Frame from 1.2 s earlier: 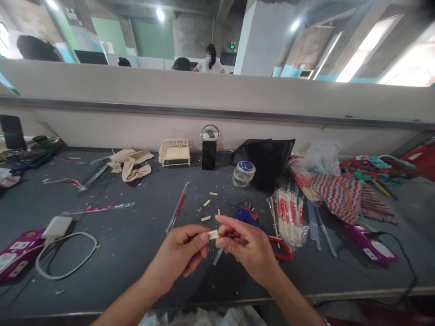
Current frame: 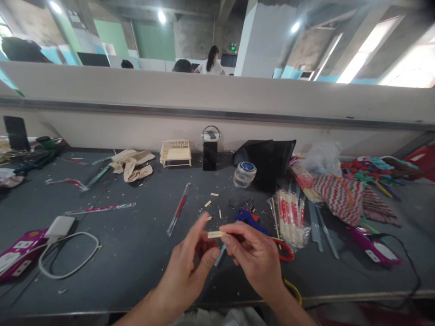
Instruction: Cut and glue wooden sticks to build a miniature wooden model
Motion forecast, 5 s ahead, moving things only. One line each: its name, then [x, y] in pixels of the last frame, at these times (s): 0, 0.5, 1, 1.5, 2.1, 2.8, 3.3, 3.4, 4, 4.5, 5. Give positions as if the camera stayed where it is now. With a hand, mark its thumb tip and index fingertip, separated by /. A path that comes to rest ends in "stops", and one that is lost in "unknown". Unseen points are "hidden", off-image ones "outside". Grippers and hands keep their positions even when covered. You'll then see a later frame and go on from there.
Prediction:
short glued wooden stick piece: [215, 235] [218, 240] [215, 240] [217, 242] [222, 240] [216, 248] [211, 254] [211, 253] [186, 231] [187, 226] hidden
short glued wooden stick piece: [209, 218] [209, 218] [209, 218] [209, 218] [209, 218] [209, 218] [209, 218] [209, 218] [206, 219] [191, 219] hidden
left hand: [214, 247]/[208, 215] [213, 240]/[213, 242] [208, 235]/[217, 228] [213, 244]/[215, 241] [208, 245]/[218, 228] [213, 252]/[221, 251] [206, 259]/[214, 260] [206, 261]/[214, 262] [188, 230]/[192, 229] [186, 221]/[192, 221] [189, 214]/[189, 220]
right hand: [225, 237]/[220, 234] [224, 242]/[219, 240] [232, 250]/[221, 246] [223, 249]/[219, 243] [231, 243]/[226, 239] [222, 246]/[218, 245] [217, 252]/[214, 253] [216, 251]/[211, 253] [212, 217]/[206, 213] [190, 225]/[190, 222] [215, 195]/[213, 195]

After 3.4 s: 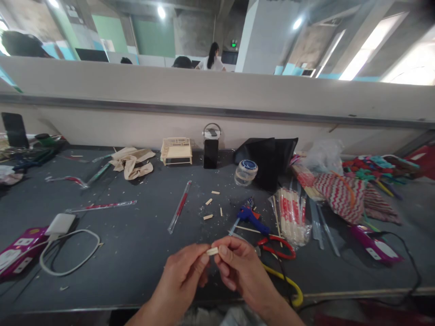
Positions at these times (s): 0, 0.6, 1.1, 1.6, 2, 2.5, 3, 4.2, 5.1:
short glued wooden stick piece: [213, 251] [187, 229] [188, 224] hidden hidden hidden [190, 190] stops
short glued wooden stick piece: [208, 216] [207, 217] [192, 217] hidden hidden hidden [192, 193] stops
short glued wooden stick piece: [215, 192] [215, 192] [215, 192] [213, 192] [207, 201] [206, 189] stops
short glued wooden stick piece: [209, 201] [209, 201] [209, 201] [209, 201] [208, 204] [203, 194] stops
left hand: [208, 258]/[216, 260] [189, 227]/[194, 226] [187, 218]/[193, 219] [190, 212]/[191, 218] [189, 200]/[192, 205] [194, 187]/[194, 190] [206, 214]/[203, 227] [201, 212]/[196, 226] [199, 205]/[198, 208]
right hand: [218, 249]/[213, 250] [213, 215]/[207, 211] [191, 222]/[192, 219] [216, 193]/[214, 193] [209, 203]/[206, 201] [209, 186]/[207, 186] [219, 213]/[223, 228] [202, 214]/[199, 215] [202, 214]/[197, 213]

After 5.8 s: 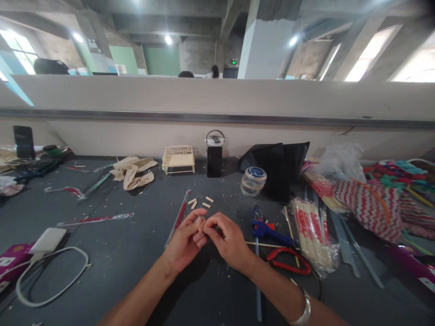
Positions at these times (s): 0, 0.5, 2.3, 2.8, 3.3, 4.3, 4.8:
long wooden stick: [267, 244] [267, 244] [214, 221] [207, 215] [196, 203] [213, 229] [204, 209]
blue hot glue gun: [267, 232] [267, 232] [313, 215] [293, 166] [282, 137] [259, 168] [259, 168]
left hand: [202, 220]/[205, 212] [203, 221]/[206, 210] [191, 229]/[194, 234] [190, 225]/[194, 218] [185, 217]/[187, 218] [198, 236]/[201, 240] [195, 211]/[197, 202]
right hand: [207, 227]/[205, 231] [207, 229]/[202, 231] [339, 232]/[333, 216] unknown

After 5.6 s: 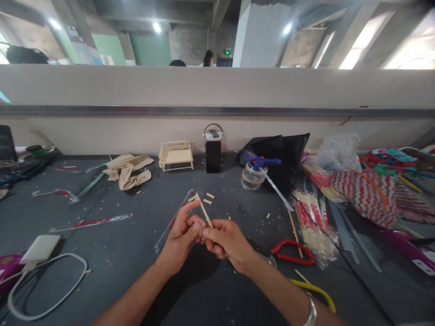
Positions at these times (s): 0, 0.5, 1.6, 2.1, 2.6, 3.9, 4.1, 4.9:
long wooden stick: [210, 224] [205, 228] [201, 220] [197, 233] [192, 239] [189, 247] stops
miniature wooden bench model: [176, 156] [176, 156] [176, 156] [176, 154] [174, 153] [143, 164] [135, 167] [141, 172]
clear and red plastic chopstick wrapper: [172, 223] [172, 223] [180, 204] [179, 211] stops
left hand: [199, 224]/[198, 204] [198, 219]/[200, 220] [178, 187]/[179, 186] [171, 155]/[173, 156] [167, 152]/[169, 153] unknown
right hand: [202, 230]/[204, 238] [199, 228]/[199, 241] [204, 225]/[200, 230] [200, 235]/[195, 239] [196, 243]/[193, 246] [193, 250]/[191, 254] stops

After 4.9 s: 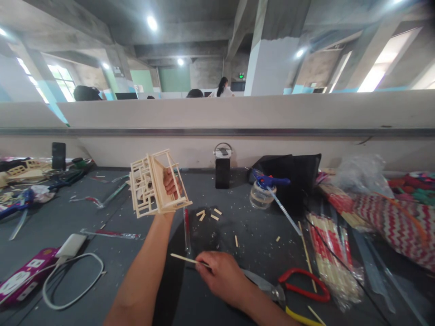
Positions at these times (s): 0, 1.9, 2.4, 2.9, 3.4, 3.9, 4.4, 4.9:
long wooden stick: [194, 262] [195, 260] [197, 255] [200, 254] [210, 242] [205, 242] [199, 229] [199, 226]
miniature wooden bench model: [158, 185] [171, 176] [182, 167] [187, 171] stops
clear and red plastic chopstick wrapper: [187, 225] [187, 225] [187, 225] [187, 225] [180, 216] [190, 232] stops
left hand: [166, 172]/[165, 178] [163, 177]/[166, 172] [172, 167]/[175, 166] [183, 170]/[184, 170] [193, 227]/[193, 227] [195, 242]/[198, 246] [183, 223]/[179, 230] [182, 219]/[181, 224]
right hand: [198, 265]/[195, 269] [198, 264]/[196, 268] [202, 258]/[200, 263] [205, 255]/[203, 258] [216, 242]/[212, 245] [213, 242]/[209, 242] [217, 233]/[214, 236] [218, 230]/[215, 234]

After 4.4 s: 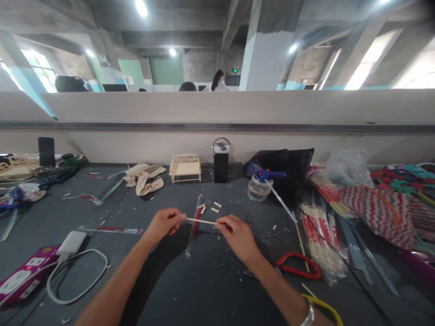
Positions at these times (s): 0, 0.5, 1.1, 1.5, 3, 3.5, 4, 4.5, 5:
long wooden stick: [202, 221] [202, 218] [206, 224] [189, 212] [197, 237] [203, 250] [203, 251] [194, 256] [198, 257]
scissors with red and yellow handles: [281, 274] [281, 274] [281, 274] [281, 274] [251, 256] [241, 254] [243, 259] [240, 262] [242, 263]
left hand: [186, 216]/[182, 223] [185, 212]/[184, 217] [201, 227]/[207, 220] [190, 212]/[194, 213] [209, 228]/[213, 225] [220, 234]/[221, 240] [221, 241]/[223, 254] [213, 244]/[221, 242] [219, 246]/[223, 256]
right hand: [219, 223]/[216, 227] [221, 221]/[218, 224] [217, 224]/[215, 229] [279, 261]/[260, 245] [239, 258]/[236, 243] [233, 261]/[229, 241] [239, 257]/[230, 257] [233, 263]/[230, 266] [234, 261]/[234, 268]

